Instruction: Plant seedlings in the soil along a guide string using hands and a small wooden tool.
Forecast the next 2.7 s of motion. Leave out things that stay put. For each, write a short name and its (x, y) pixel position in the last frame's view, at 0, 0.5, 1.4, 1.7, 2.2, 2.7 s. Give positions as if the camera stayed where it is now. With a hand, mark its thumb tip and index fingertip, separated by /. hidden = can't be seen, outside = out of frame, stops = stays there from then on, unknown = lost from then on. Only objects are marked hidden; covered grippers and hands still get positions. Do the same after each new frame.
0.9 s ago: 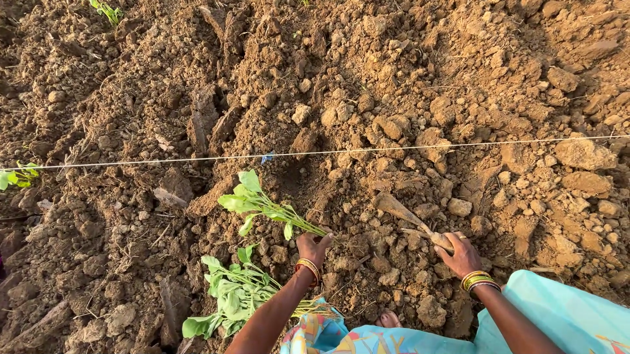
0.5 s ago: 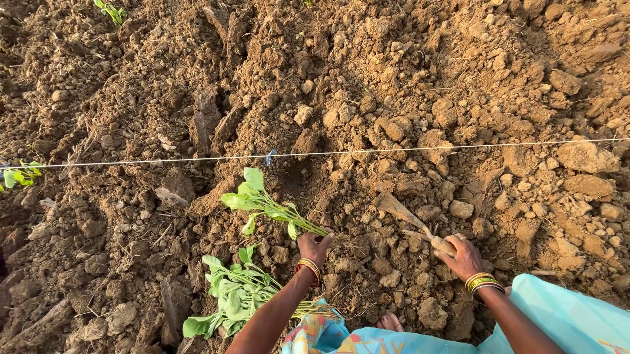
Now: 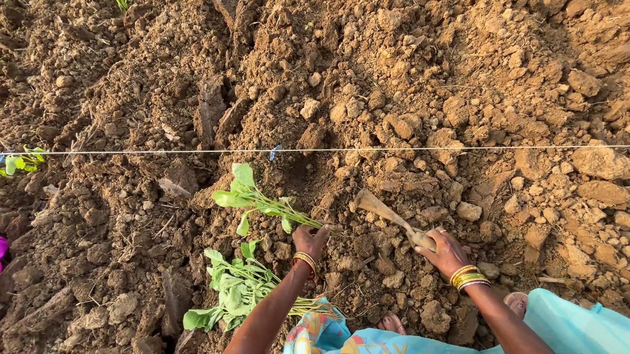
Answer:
small wooden-handled digging tool: (396, 218) (405, 202) (389, 171) (389, 173) (392, 174) (362, 180)
small bunch of green seedlings: (262, 205) (239, 210) (225, 221) stops
left hand: (327, 227)/(325, 224) (306, 213)/(302, 213) (289, 209)/(286, 206) (292, 211)/(288, 209) (291, 210)/(288, 208) (294, 214)/(289, 217)
right hand: (419, 248)/(430, 237) (421, 215)/(422, 195) (410, 157)/(397, 158) (412, 158)/(398, 158) (415, 161)/(402, 160) (376, 161)/(367, 164)

